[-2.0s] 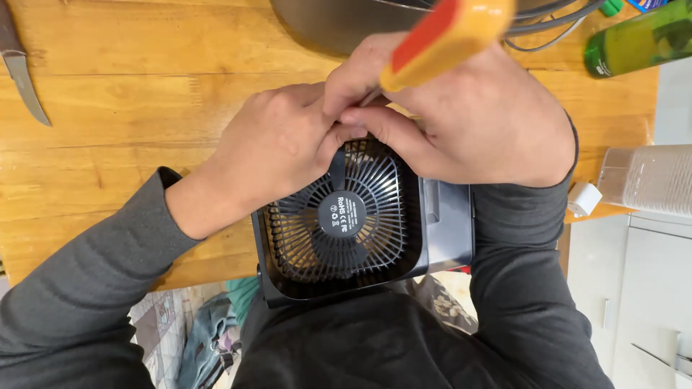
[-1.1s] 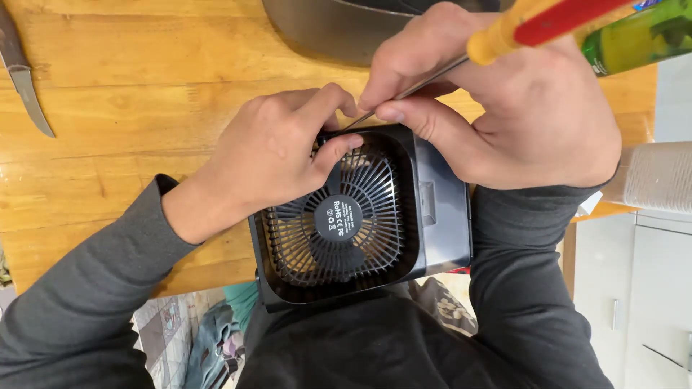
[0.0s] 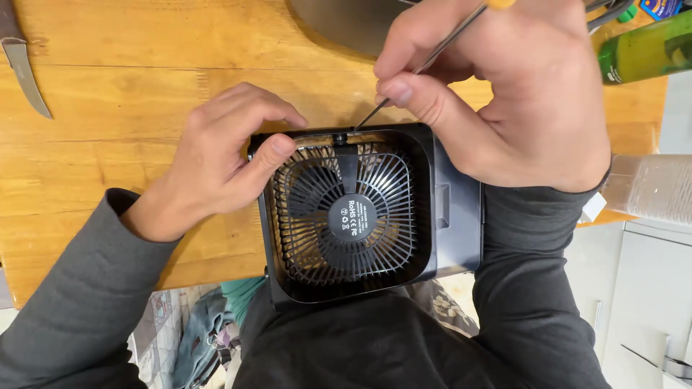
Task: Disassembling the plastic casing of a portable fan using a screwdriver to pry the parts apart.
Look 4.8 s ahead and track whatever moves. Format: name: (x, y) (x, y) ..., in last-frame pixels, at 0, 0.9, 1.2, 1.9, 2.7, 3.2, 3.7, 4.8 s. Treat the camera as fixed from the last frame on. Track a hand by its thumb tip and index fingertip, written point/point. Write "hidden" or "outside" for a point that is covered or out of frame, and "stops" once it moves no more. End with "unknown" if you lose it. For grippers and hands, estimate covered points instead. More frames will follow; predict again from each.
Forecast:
black portable fan: (370, 216) (372, 216) (372, 217) (374, 217) (373, 217) (374, 215) (367, 216) (350, 215)
yellow and red screwdriver: (465, 24) (517, 43) (478, 60) (450, 82) (484, 73) (494, 62) (435, 39) (228, 22)
left hand: (289, 143)/(297, 127) (271, 127)/(311, 118) (273, 127)/(313, 120) (275, 127)/(314, 120) (275, 127)/(312, 121) (273, 124)/(311, 120) (256, 121)/(278, 132) (223, 97)/(238, 127)
right hand: (389, 68)/(440, 88) (407, 77)/(419, 103) (387, 87)/(406, 114) (397, 104)/(376, 105) (408, 107)/(389, 88) (395, 101)/(405, 127) (332, 96)/(319, 108) (212, 88)/(221, 87)

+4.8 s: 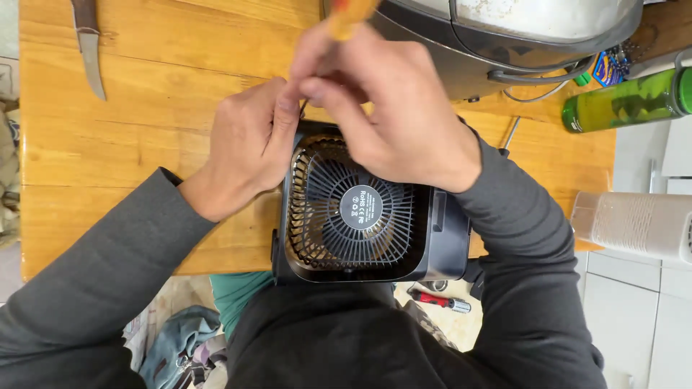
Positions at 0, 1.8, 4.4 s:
yellow and red screwdriver: (338, 30) (341, 68) (357, 65)
left hand: (289, 93)/(283, 125) (315, 97)/(316, 109) (316, 105)/(305, 116)
right hand: (310, 77)/(320, 76) (290, 22)/outside (388, 46)/outside

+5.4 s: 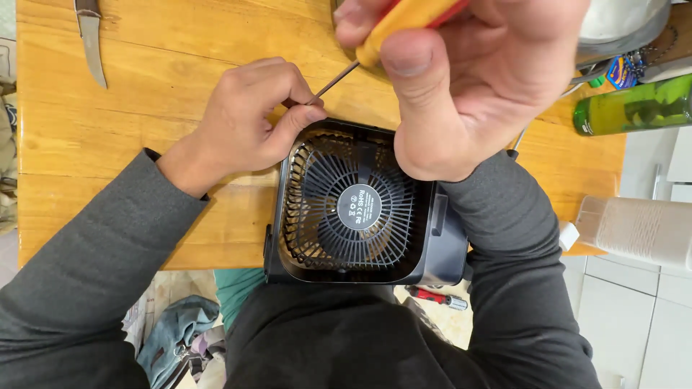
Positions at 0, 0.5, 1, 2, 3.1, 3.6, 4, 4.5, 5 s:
yellow and red screwdriver: (362, 59) (356, 43) (348, 56) (342, 58) (333, 58) (329, 50) (326, 51) (315, 48) (318, 36)
left hand: (325, 105)/(306, 112) (325, 106)/(298, 112) (327, 112)/(293, 113) (330, 111)/(295, 103) (321, 104)/(285, 108) (323, 101)/(320, 66) (325, 103)/(314, 81) (320, 100)/(298, 91) (319, 96)/(306, 85)
right hand: (406, 34)/outside (310, 62)/(360, 46) (315, 71)/(333, 59) (311, 92)/(320, 76) (298, 107)/(307, 78) (298, 93)/(284, 86) (297, 94)/(277, 86) (298, 90)/(276, 83) (298, 83)/(272, 65)

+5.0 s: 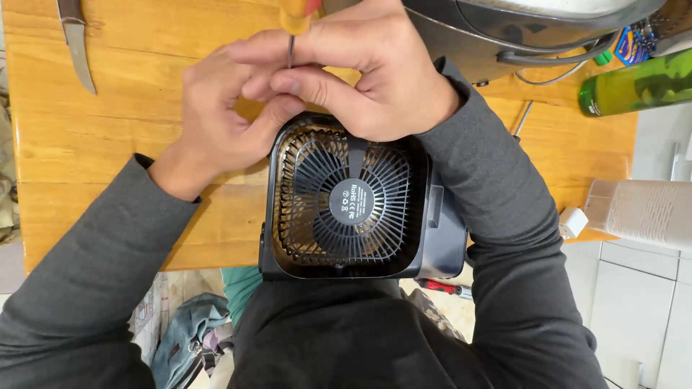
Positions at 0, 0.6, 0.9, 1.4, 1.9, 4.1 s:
black portable fan: (368, 202) (368, 203) (368, 203) (368, 203) (368, 203) (241, 146)
yellow and red screwdriver: (293, 32) (289, 39) (299, 28) (323, 19) (339, 13) (514, 65)
left hand: (302, 94)/(289, 84) (299, 94)/(270, 103) (295, 93)/(267, 105) (260, 101)/(278, 111) (260, 98)/(285, 109) (186, 244)/(157, 212)
right hand: (270, 82)/(245, 66) (273, 79)/(256, 84) (275, 76)/(259, 79) (288, 65)/(247, 31) (310, 43)/(274, 27) (533, 157)/(524, 49)

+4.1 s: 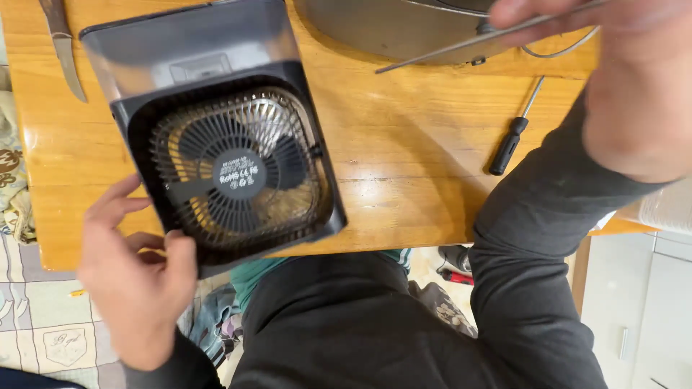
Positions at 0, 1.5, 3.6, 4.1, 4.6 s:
black portable fan: (222, 140) (241, 145) (243, 145) (242, 143) (246, 164)
yellow and red screwdriver: (497, 33) (371, 2) hidden hidden outside
left hand: (171, 237)/(140, 207) (317, 89)/(315, 67) (331, 72)/(317, 71) (326, 65)/(319, 62) (352, 34)/(353, 5)
right hand: (523, 140)/(510, 13) (340, 16)/(346, 14) unknown

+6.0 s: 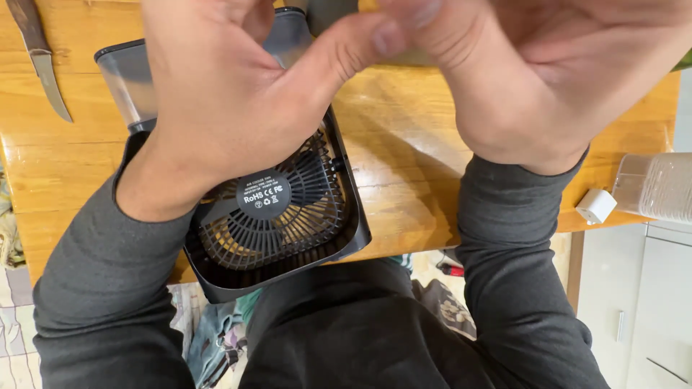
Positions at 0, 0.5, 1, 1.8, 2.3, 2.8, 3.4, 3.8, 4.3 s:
black portable fan: (254, 184) (254, 184) (254, 184) (251, 165) stops
yellow and red screwdriver: (370, 5) (384, 11) (407, 20) (388, 11) (376, 18) (372, 14) (367, 18) (369, 22) (364, 16)
right hand: (391, 64)/(416, 62) (366, 19)/(421, 9) unknown

